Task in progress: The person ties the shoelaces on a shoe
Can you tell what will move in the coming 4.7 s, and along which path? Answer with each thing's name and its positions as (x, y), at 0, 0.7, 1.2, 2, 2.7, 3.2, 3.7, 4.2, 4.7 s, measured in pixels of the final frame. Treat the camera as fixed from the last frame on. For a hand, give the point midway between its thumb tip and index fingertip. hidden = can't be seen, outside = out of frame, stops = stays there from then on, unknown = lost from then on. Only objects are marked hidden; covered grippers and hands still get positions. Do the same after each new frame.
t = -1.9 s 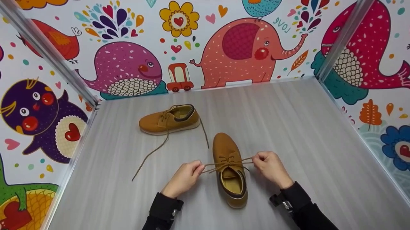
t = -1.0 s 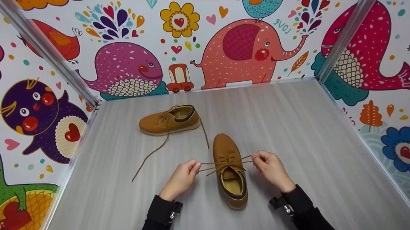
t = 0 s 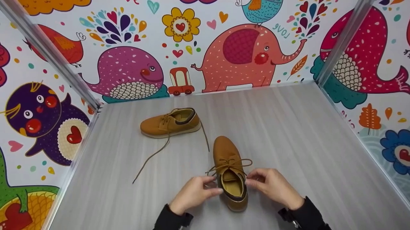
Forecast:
tan lace-up shoe: (229, 172) (233, 161) (239, 135) (243, 119) stops
tan lace-up shoe: (170, 123) (170, 123) (170, 123) (170, 123) (170, 123) (170, 122) (171, 121) (181, 124) (206, 126)
left hand: (219, 186) (232, 172) (238, 145) (242, 128) (206, 122) (172, 127) (169, 129) (172, 128) (193, 129)
right hand: (245, 184) (244, 177) (249, 148) (253, 131) (256, 135) (257, 138) (255, 141) (246, 142) (226, 129)

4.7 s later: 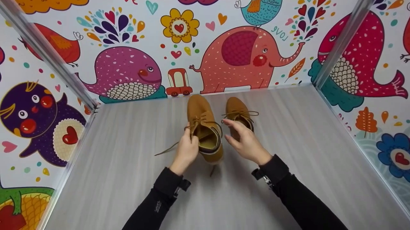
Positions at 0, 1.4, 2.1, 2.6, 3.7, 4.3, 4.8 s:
tan lace-up shoe: (204, 128) (216, 171) stops
left hand: (191, 131) (207, 166) (201, 133) (236, 142) (208, 159) (208, 155) (209, 159)
right hand: (224, 132) (247, 164) (253, 167) (254, 168) (211, 131) (221, 155) (234, 166)

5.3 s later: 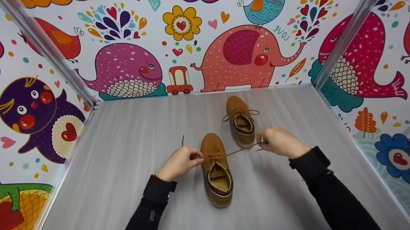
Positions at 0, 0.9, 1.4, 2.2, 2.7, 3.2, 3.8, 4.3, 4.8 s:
left hand: (203, 162) (210, 161) (210, 158) (209, 161) (209, 162) (207, 162) (203, 161) (195, 162) (191, 163)
right hand: (259, 147) (243, 160) (222, 162) (225, 158) (223, 162) (235, 164) (258, 154) (276, 150) (277, 147)

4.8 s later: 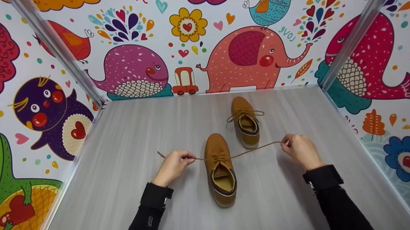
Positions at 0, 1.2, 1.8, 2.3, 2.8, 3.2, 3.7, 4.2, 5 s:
left hand: (195, 162) (207, 159) (200, 142) (214, 147) (208, 158) (210, 157) (210, 158) (203, 153) (201, 159)
right hand: (282, 148) (235, 167) (233, 165) (242, 154) (248, 139) (209, 132) (207, 144) (210, 170) (210, 167)

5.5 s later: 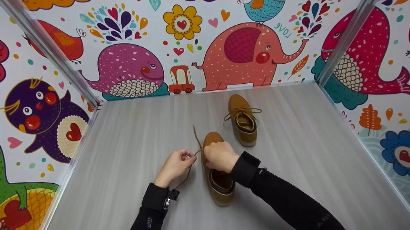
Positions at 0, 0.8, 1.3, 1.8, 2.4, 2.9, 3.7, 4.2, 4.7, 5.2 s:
left hand: (195, 162) (197, 170) (186, 190) (191, 173) (206, 165) (207, 162) (209, 161) (217, 171) (210, 158) (211, 160)
right hand: (210, 165) (208, 157) (210, 151) (208, 151) (209, 150) (210, 152) (210, 151) (212, 151) (211, 160) (220, 174)

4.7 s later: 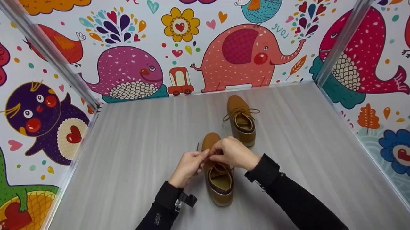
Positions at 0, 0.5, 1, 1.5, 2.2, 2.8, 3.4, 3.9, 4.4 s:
right hand: (209, 160) (219, 174) (225, 167) (220, 157) (219, 160) (221, 154) (217, 153) (216, 152) (217, 161)

